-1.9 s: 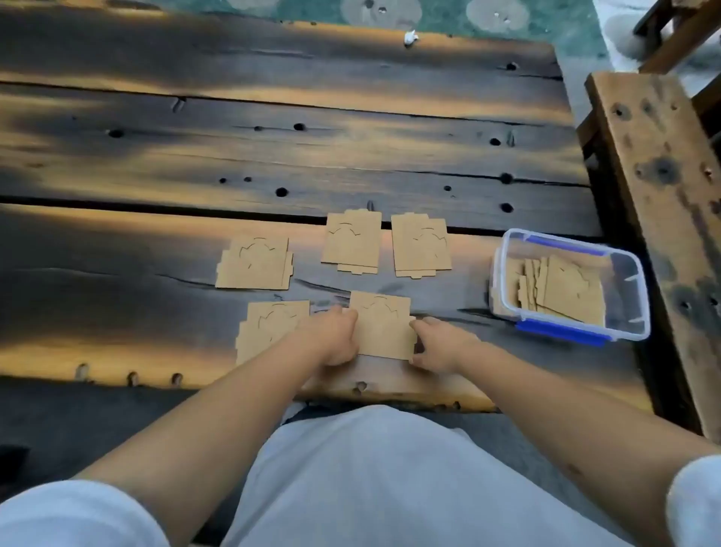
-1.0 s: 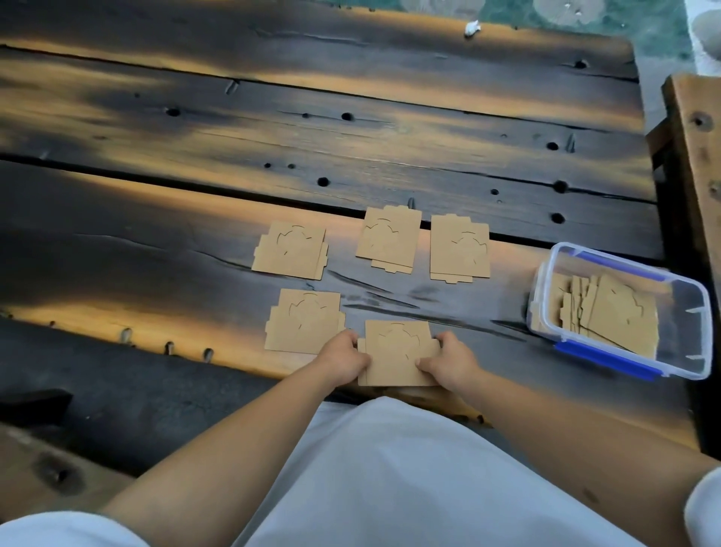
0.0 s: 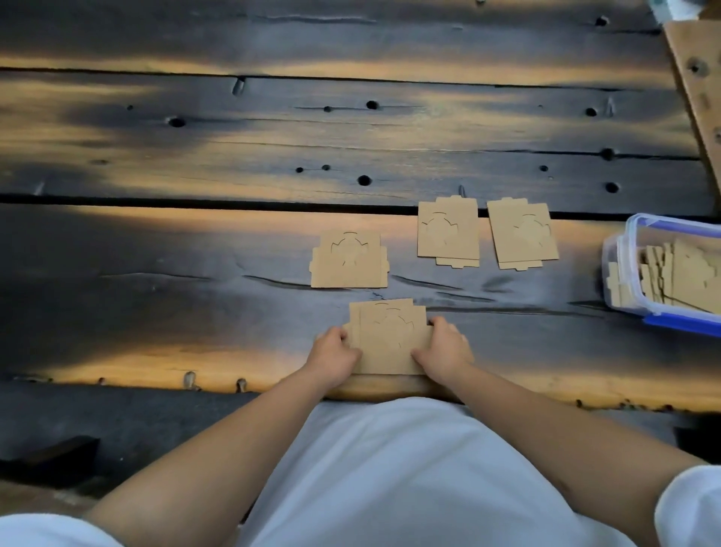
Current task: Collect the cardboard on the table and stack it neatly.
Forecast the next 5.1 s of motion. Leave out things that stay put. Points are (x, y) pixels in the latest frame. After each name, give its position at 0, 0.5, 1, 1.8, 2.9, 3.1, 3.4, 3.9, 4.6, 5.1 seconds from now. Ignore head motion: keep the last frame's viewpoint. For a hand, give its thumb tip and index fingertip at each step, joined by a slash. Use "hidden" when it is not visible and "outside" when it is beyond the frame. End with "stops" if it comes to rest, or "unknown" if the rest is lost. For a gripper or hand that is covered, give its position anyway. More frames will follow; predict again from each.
brown die-cut cardboard piece: (391, 341) (390, 333) (367, 290) (355, 269) (444, 235) (443, 236) (442, 247) (485, 258) (523, 241) (494, 257)
brown die-cut cardboard piece: (448, 230) (448, 230) (448, 230) (448, 230) (448, 230) (450, 204) (450, 214) hidden hidden hidden
left hand: (355, 349)/(350, 340) (354, 336)/(353, 340) (334, 291)/(328, 292) (334, 275)/(318, 266) (424, 234)/(411, 221) (427, 236)/(410, 225) (429, 249)/(409, 240) (470, 258)/(456, 238) (509, 239)/(490, 222) (476, 263)/(466, 245)
right hand: (415, 347)/(429, 323) (417, 332)/(423, 324) (390, 288)/(403, 282) (378, 270)/(383, 252) (470, 242)/(476, 228) (458, 239)/(476, 224) (454, 248)/(474, 233) (496, 263)/(515, 244) (533, 246)/(556, 228) (512, 264)/(520, 243)

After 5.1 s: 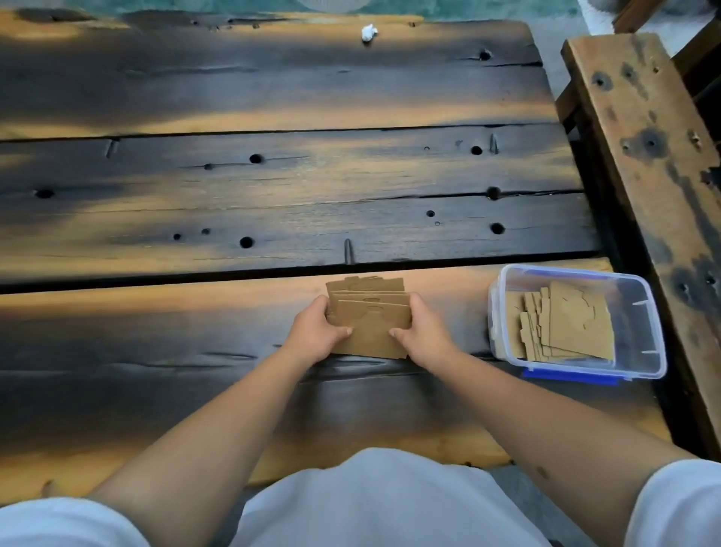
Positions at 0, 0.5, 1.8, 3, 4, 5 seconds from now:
brown die-cut cardboard piece: (370, 324) (315, 374) (293, 409) (293, 410) (308, 402) (310, 400)
left hand: (352, 330)/(341, 313) (294, 382)/(290, 356) (276, 412)/(286, 387) (276, 415)/(286, 393) (281, 414)/(292, 393) (273, 420)/(285, 408)
right hand: (387, 330)/(394, 306) (340, 381)/(342, 349) (309, 409)/(316, 381) (333, 394)/(332, 391) (378, 395)/(374, 384) (360, 412)/(366, 403)

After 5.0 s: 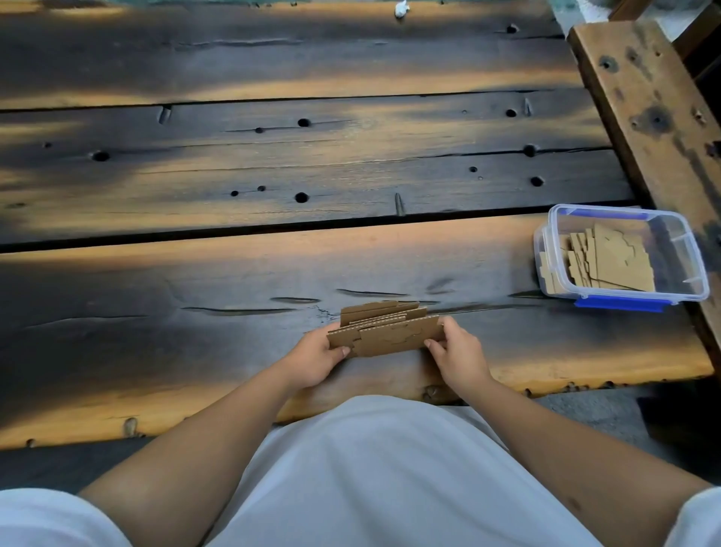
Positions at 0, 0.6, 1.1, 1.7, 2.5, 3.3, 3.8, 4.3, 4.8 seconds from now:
left hand: (347, 350)/(360, 336) (348, 353)/(368, 340) (365, 350)/(367, 319) (360, 350)/(368, 333) (362, 346)/(350, 332) (363, 342)/(357, 336) (362, 346)/(350, 323) (357, 343)/(349, 328) (357, 326)/(347, 316)
right hand: (427, 341)/(432, 333) (421, 345)/(427, 312) (405, 346)/(418, 333) (424, 345)/(425, 338) (372, 323)/(374, 321) (392, 355)/(412, 296) (403, 354)/(422, 309) (408, 344)/(417, 335) (406, 327)/(413, 316)

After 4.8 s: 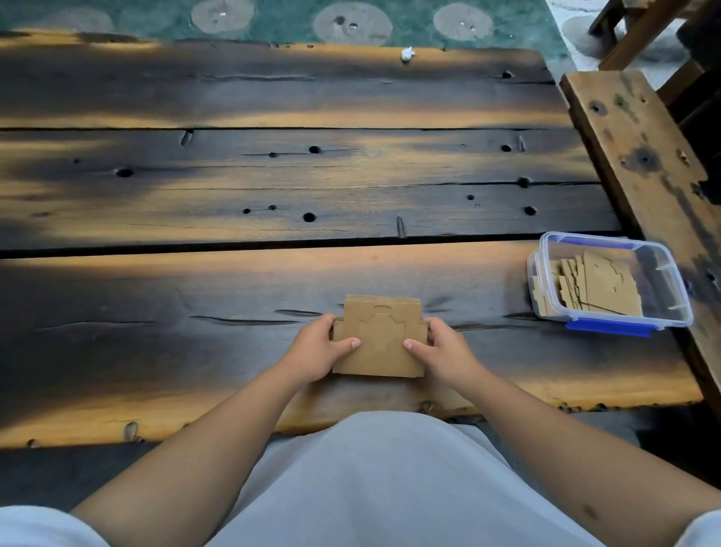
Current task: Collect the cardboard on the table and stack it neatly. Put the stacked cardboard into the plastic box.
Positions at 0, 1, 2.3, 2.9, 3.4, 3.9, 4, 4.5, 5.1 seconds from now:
brown die-cut cardboard piece: (381, 337) (400, 354) (664, 272) (629, 277) (626, 275) (649, 272) (645, 283) stops
left hand: (358, 338)/(349, 328) (375, 351)/(363, 342) (603, 276)/(574, 262) (584, 286)/(558, 276) (581, 286)/(562, 265) (598, 283)/(583, 255) (597, 285)/(575, 250) (595, 294)/(552, 237) (571, 301)/(524, 235)
right hand: (404, 340)/(411, 330) (420, 363)/(427, 349) (644, 287)/(647, 274) (621, 297)/(625, 289) (613, 297)/(619, 279) (610, 291)/(621, 267) (610, 289)/(622, 259) (611, 298)/(611, 238) (585, 315)/(581, 246)

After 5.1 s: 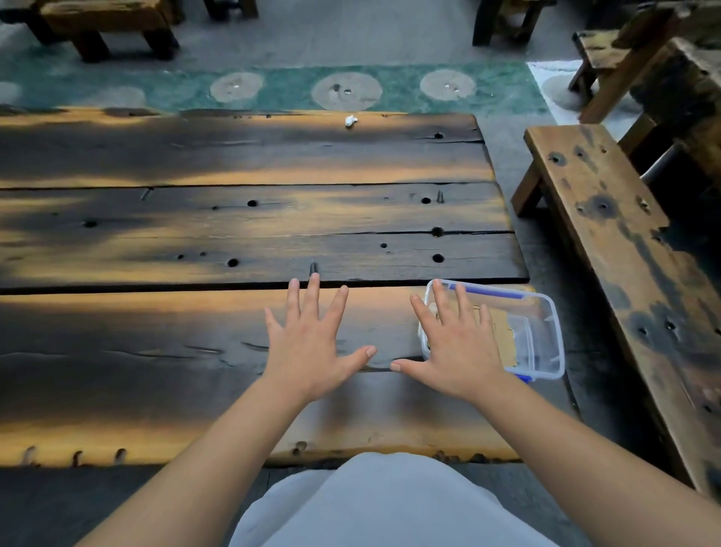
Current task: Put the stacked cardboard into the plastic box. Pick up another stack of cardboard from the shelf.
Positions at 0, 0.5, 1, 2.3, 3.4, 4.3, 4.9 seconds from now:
left hand: (372, 344)/(343, 283) (405, 359)/(393, 293) (561, 468)/(565, 379) unknown
right hand: (391, 358)/(415, 293) (409, 371)/(456, 316) (557, 474)/(629, 443) unknown

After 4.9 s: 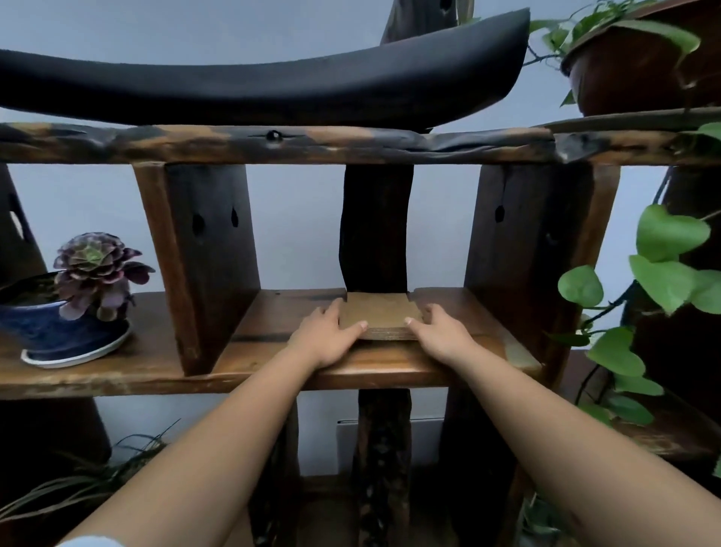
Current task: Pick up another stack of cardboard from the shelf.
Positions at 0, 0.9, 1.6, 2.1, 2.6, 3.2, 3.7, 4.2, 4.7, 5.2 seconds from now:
stack of brown cardboard pieces: (381, 315) (381, 311) (376, 291) (377, 300) (378, 301) (369, 308) (375, 354) (372, 463) (356, 543) outside
left hand: (366, 321)/(341, 297) (369, 326)/(360, 296) (355, 304)/(337, 264) (355, 315)/(343, 272) (361, 312)/(342, 278) (351, 319)/(335, 304) (347, 369)/(331, 344) (333, 490)/(316, 452) outside/(298, 546) outside
right hand: (406, 317)/(426, 307) (393, 313)/(401, 313) (391, 309)/(414, 258) (382, 328)/(412, 269) (387, 314)/(414, 279) (382, 323)/(406, 290) (403, 362)/(413, 338) (399, 487)/(413, 446) outside/(392, 522) outside

